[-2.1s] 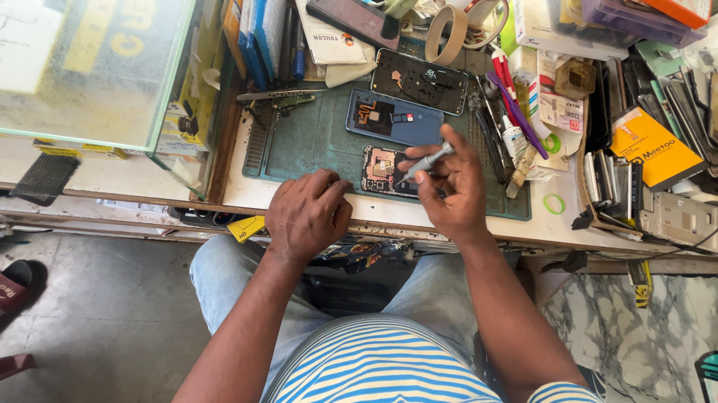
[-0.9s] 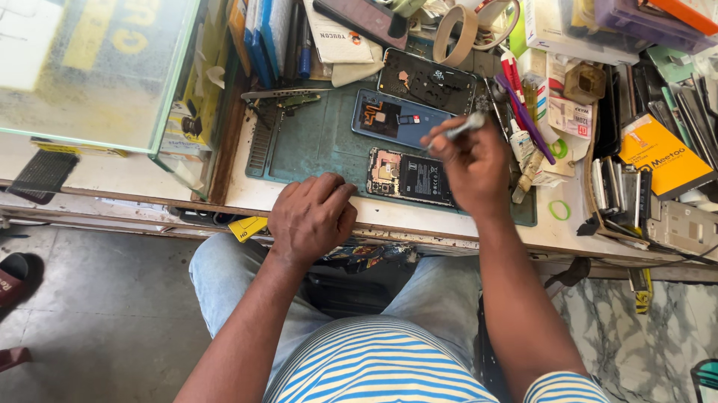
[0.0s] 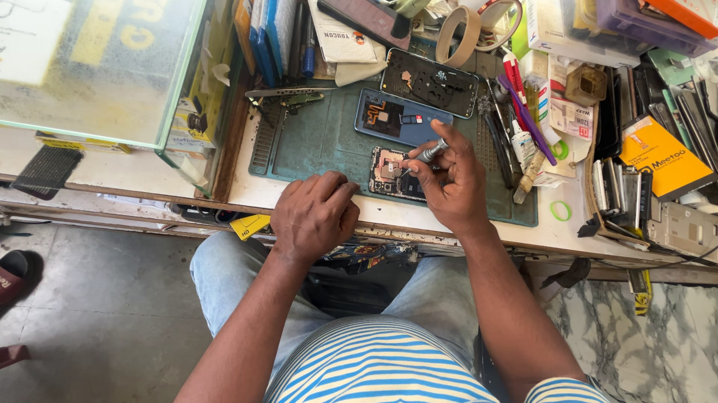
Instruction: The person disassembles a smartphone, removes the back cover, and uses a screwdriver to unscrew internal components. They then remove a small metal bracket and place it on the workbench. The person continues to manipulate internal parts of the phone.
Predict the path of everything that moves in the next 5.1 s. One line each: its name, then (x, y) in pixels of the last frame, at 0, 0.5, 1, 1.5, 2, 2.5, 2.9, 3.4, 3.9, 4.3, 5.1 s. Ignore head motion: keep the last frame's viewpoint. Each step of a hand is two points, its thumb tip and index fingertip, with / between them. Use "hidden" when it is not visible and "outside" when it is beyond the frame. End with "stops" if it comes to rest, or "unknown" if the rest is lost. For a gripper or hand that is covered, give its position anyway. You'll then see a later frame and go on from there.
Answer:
grey precision screwdriver: (426, 156) (417, 161) (419, 159) (421, 157) (421, 159) (422, 157) (421, 156) (421, 158) (421, 157) (424, 154) (474, 106)
right hand: (412, 165)/(437, 122) (409, 168)/(414, 130) (428, 158)/(428, 122) (436, 157)/(429, 121) (432, 157)/(428, 122) (435, 158)/(429, 123) (435, 159)/(430, 121) (435, 162)/(425, 126) (406, 168)/(427, 127) (416, 165)/(441, 117) (464, 106)/(471, 98)

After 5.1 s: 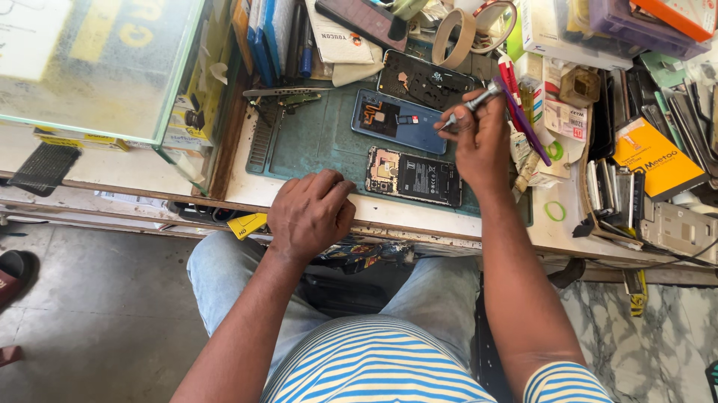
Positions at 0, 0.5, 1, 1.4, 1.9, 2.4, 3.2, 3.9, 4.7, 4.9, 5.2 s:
grey precision screwdriver: (470, 106) (468, 110) (429, 131) (427, 132) (426, 136) (414, 135) (421, 132) (427, 127) (471, 107) (470, 107) (465, 108)
right hand: (460, 107)/(467, 99) (452, 114)/(462, 103) (412, 140)/(438, 96) (411, 141)/(436, 99) (405, 143)/(427, 109) (423, 139)/(419, 97) (430, 135)/(430, 94) (414, 132)/(441, 89) (461, 103)/(471, 97) (462, 103)/(470, 98) (448, 108)/(462, 95)

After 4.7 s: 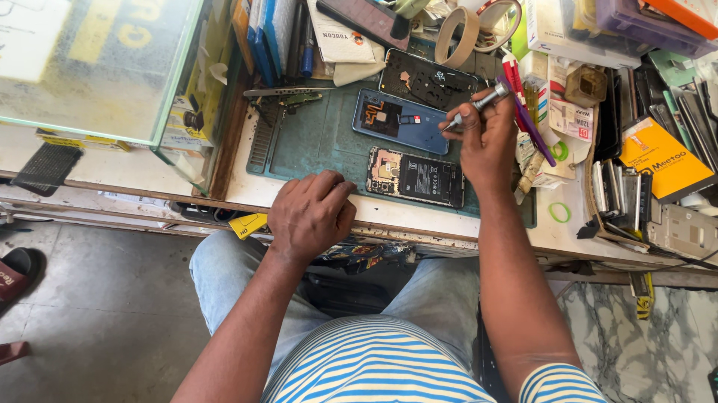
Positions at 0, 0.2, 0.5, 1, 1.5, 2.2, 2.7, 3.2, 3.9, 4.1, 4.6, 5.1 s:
grey precision screwdriver: (476, 106) (474, 107) (469, 108) (396, 123) (392, 127) (387, 116) (395, 126) (392, 123) (385, 125) (381, 123) (384, 127) (385, 129)
right hand: (465, 102)/(475, 97) (466, 103)/(474, 98) (451, 107)/(466, 95) (379, 131)/(400, 88) (370, 135)/(392, 97) (380, 131)/(375, 89) (367, 136)/(375, 101) (391, 123)/(385, 87) (384, 134)/(379, 91) (389, 123)/(377, 85) (391, 129)/(381, 91) (397, 133)/(384, 88)

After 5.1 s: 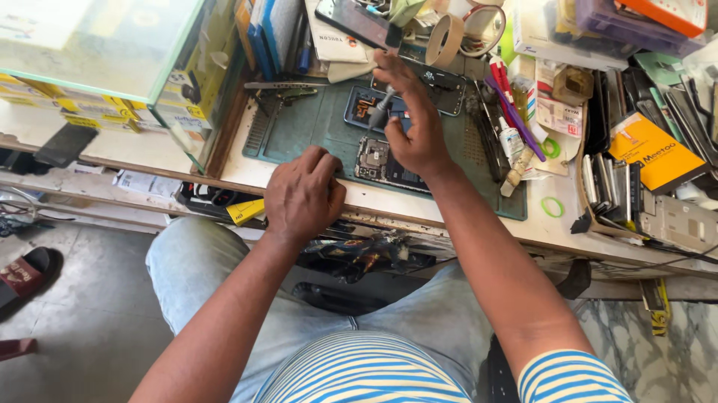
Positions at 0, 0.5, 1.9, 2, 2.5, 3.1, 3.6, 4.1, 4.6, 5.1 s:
grey precision screwdriver: (381, 111) (377, 108) (451, 86) (452, 86) (422, 94) (402, 108) (401, 109) (396, 103) stops
right hand: (394, 117)/(378, 69) (389, 113)/(376, 74) (442, 87)/(450, 81) (442, 84)/(449, 80) (405, 104)/(423, 74) (386, 118)/(397, 78) (384, 119)/(395, 82) (396, 112)/(391, 66) (411, 112)/(396, 64) (412, 115)/(401, 59)

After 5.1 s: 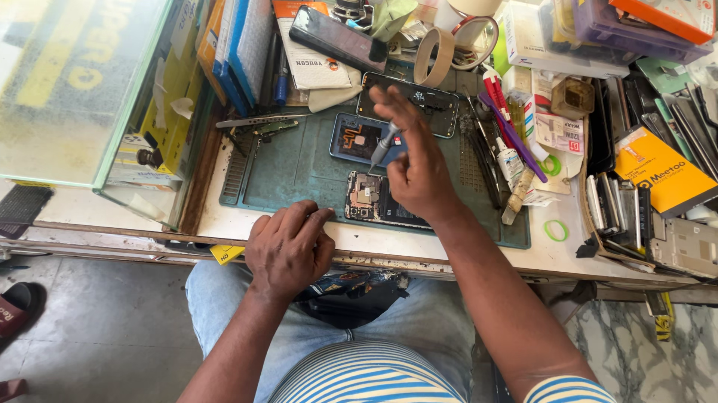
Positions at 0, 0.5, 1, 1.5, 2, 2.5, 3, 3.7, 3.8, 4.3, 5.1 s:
grey precision screwdriver: (383, 148) (381, 149) (382, 150) (382, 151) (398, 138) (445, 117) (434, 120) (372, 166) (372, 167) (366, 171) (363, 171)
right hand: (398, 158)/(380, 105) (397, 160)/(377, 109) (401, 158)/(379, 110) (373, 163)/(377, 114) (391, 149)/(416, 89) (430, 117)/(443, 108) (417, 125)/(429, 114) (357, 181)/(366, 141) (357, 181)/(366, 141) (358, 182)/(353, 147) (375, 169)/(352, 144)

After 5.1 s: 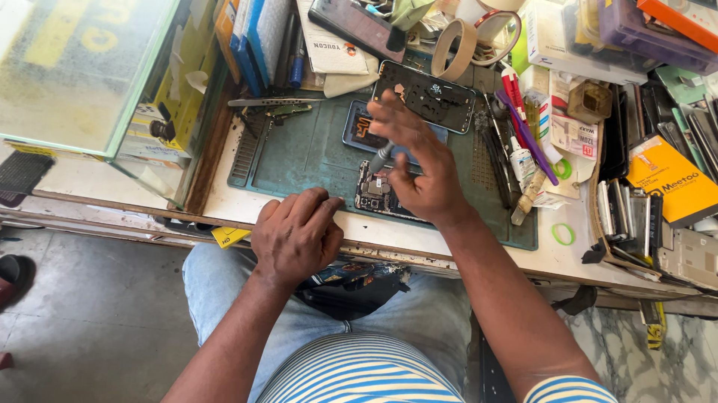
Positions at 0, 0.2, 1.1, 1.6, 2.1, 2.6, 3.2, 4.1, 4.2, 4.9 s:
grey precision screwdriver: (381, 157) (383, 152) (383, 153) (385, 154) (390, 150) (400, 143) (390, 150) (382, 159) stops
right hand: (393, 156)/(374, 127) (388, 156)/(375, 124) (396, 159)/(379, 124) (387, 159)/(384, 121) (377, 167)/(388, 108) (391, 156)/(402, 101) (383, 163)/(389, 113) (386, 164)/(377, 121) (384, 166)/(378, 124) (393, 159)/(379, 116)

